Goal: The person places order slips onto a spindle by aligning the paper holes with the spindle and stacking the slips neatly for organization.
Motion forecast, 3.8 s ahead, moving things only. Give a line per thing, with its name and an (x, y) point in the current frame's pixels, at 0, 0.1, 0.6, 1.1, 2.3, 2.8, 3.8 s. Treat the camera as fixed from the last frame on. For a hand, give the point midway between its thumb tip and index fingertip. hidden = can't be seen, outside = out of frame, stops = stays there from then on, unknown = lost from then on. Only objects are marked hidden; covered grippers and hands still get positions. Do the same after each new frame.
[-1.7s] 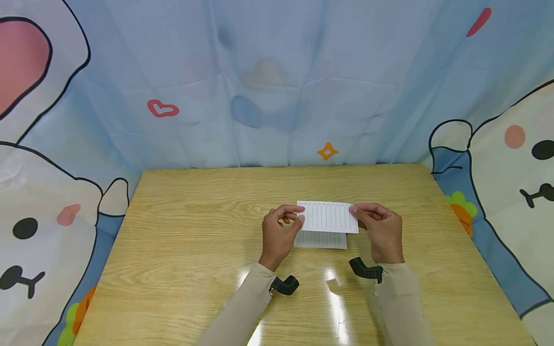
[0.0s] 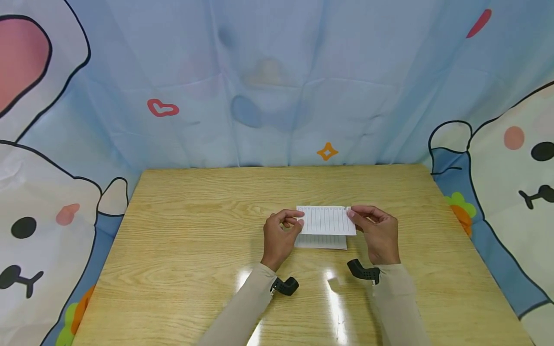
white lined paper slip: (326, 220) (325, 221) (324, 224) (323, 228) (319, 234) stops
left hand: (318, 216) (317, 217) (317, 220) (317, 222) (316, 228) stops
right hand: (361, 209) (361, 209) (358, 213) (357, 217) (353, 223) stops

